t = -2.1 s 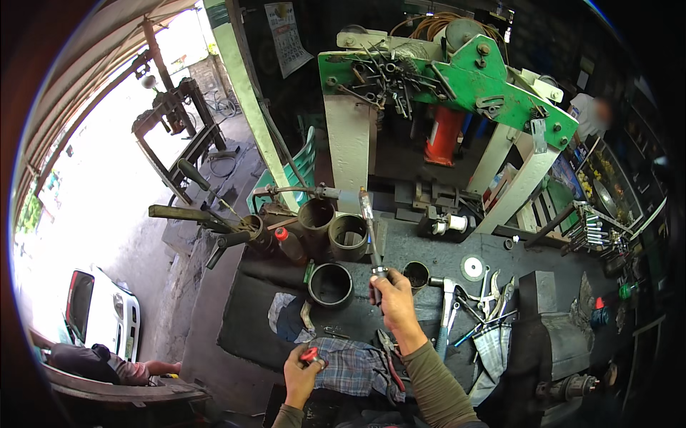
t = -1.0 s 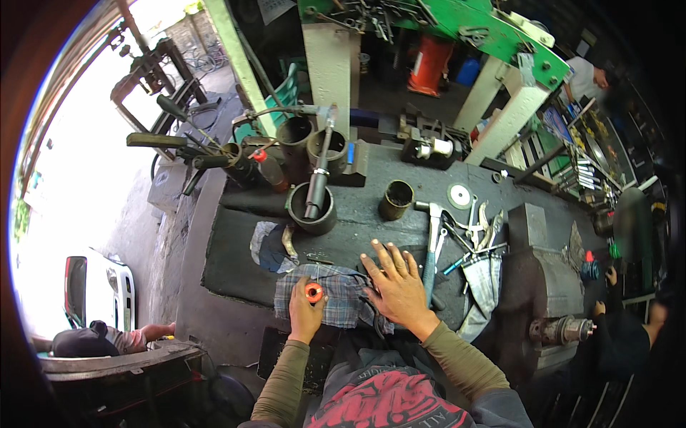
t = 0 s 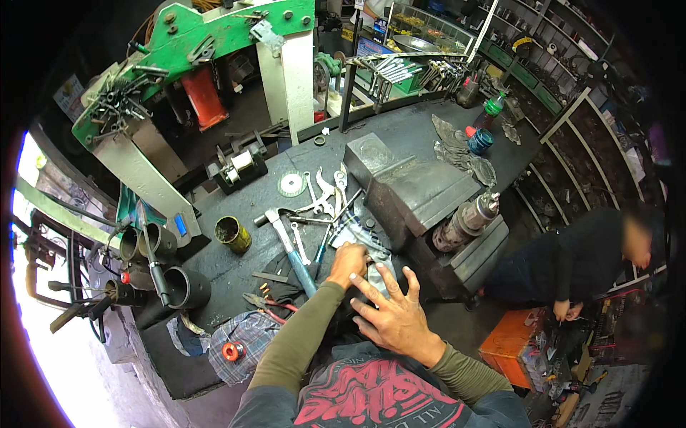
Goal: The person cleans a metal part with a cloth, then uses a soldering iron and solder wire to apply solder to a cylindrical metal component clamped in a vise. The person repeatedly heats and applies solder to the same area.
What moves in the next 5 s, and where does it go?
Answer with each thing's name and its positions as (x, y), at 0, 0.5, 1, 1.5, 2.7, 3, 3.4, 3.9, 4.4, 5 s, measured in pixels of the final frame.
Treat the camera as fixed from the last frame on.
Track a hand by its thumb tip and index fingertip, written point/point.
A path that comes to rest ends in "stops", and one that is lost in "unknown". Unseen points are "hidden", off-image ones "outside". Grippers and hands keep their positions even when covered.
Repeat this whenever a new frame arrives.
white checked cloth: (364, 248) (347, 269) (353, 314) (353, 265) (384, 298) (343, 281) (300, 294) (355, 280) (367, 247) (367, 250)
left hand: (366, 259)/(363, 257) (365, 286)/(358, 277) (362, 295)/(359, 301) (381, 286)/(368, 289) (373, 281)/(364, 279) (356, 280)/(343, 281) (289, 247)/(301, 249) (310, 229)/(328, 234) (311, 300)/(302, 291) (244, 339)/(221, 333)
right hand: (358, 322)/(358, 305) (350, 309)/(334, 279) (357, 334)/(360, 329) (350, 323)/(340, 311) (332, 309)/(312, 292) (336, 315)/(318, 295) (322, 308)/(313, 286) (337, 237)/(323, 230) (358, 244)/(359, 222) (336, 336)/(326, 318)

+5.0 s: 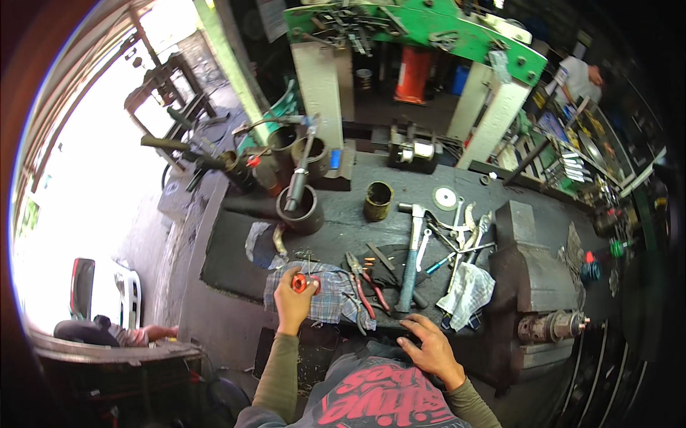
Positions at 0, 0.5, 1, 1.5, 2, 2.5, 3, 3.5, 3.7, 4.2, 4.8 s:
red spool of solder wire: (303, 284) (423, 323) (449, 331) (444, 332) (432, 335) (401, 326) (325, 299) (313, 306) (313, 307) (316, 307) (313, 300)
left hand: (317, 286)/(301, 266) (421, 334)/(423, 296) (442, 345)/(447, 313) (443, 351)/(447, 317) (430, 352)/(438, 319) (404, 342)/(412, 316) (331, 303)/(332, 285) (310, 302)/(316, 293) (313, 307)/(320, 295) (317, 309)/(323, 295) (312, 296)/(316, 285)
right hand: (400, 340)/(403, 321) (433, 321)/(430, 316) (464, 325)/(462, 327) (476, 333)/(472, 334) (468, 335)/(463, 338) (438, 331)/(435, 330) (397, 336)/(402, 330) (403, 341)/(409, 338) (411, 355)/(414, 354) (423, 390)/(426, 391) (350, 331)/(359, 325)

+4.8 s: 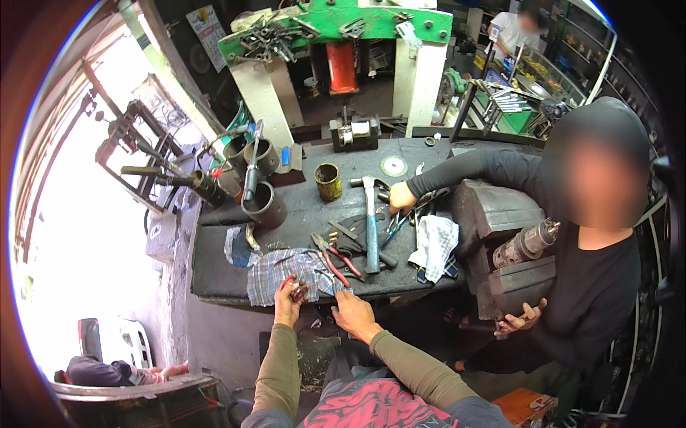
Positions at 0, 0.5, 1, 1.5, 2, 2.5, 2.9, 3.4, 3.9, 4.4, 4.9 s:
grey long-nose pliers: (332, 285) (335, 258) (529, 277) (515, 263) (509, 251) (512, 251) (511, 245) (501, 186) (501, 190) (505, 190) hidden
right hand: (333, 308)/(340, 301) (352, 268)/(360, 267) (523, 286)/(532, 285) (507, 272)/(515, 271) (496, 274)/(510, 269) (420, 319)/(423, 313) (499, 264)/(509, 263) (496, 204)/(503, 208) (498, 205)/(504, 209) (500, 205)/(511, 198) (402, 278)/(406, 262)

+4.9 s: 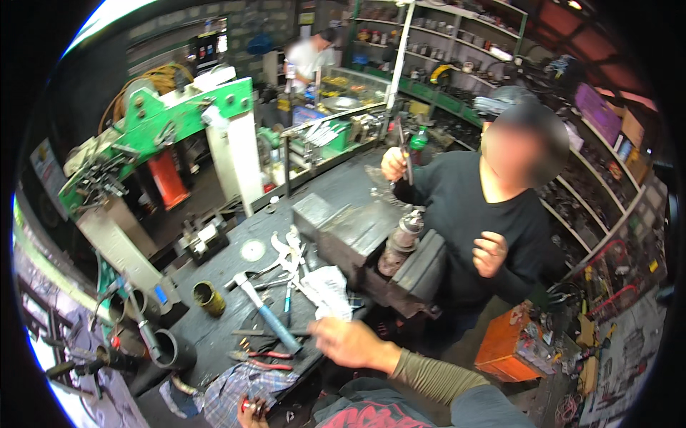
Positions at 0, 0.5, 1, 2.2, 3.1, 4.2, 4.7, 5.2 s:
red-handled pliers: (260, 358) (260, 358) (260, 358) (251, 358) (397, 228) hidden hidden hidden
right hand: (324, 340)/(317, 326) (411, 375)/(417, 373) (390, 371)/(392, 369) (258, 363)/(269, 363) (409, 267)/(418, 258) (318, 349)/(316, 342) (315, 331)/(315, 320) (369, 369)/(372, 366)

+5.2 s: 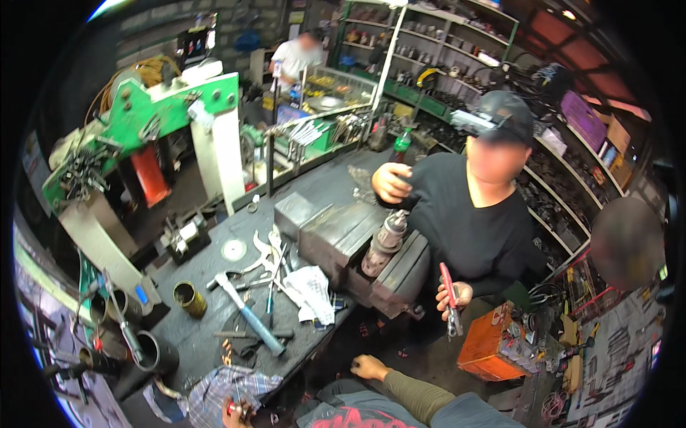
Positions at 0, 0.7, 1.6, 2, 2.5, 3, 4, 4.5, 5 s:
red spool of solder wire: (238, 411) hidden outside outside hidden hidden hidden hidden outside
left hand: (237, 407)/(230, 396) (233, 406)/(228, 397) outside outside outside outside outside outside outside
right hand: (352, 370)/(356, 367) (348, 374)/(348, 371) outside/(379, 426) outside outside outside outside outside outside

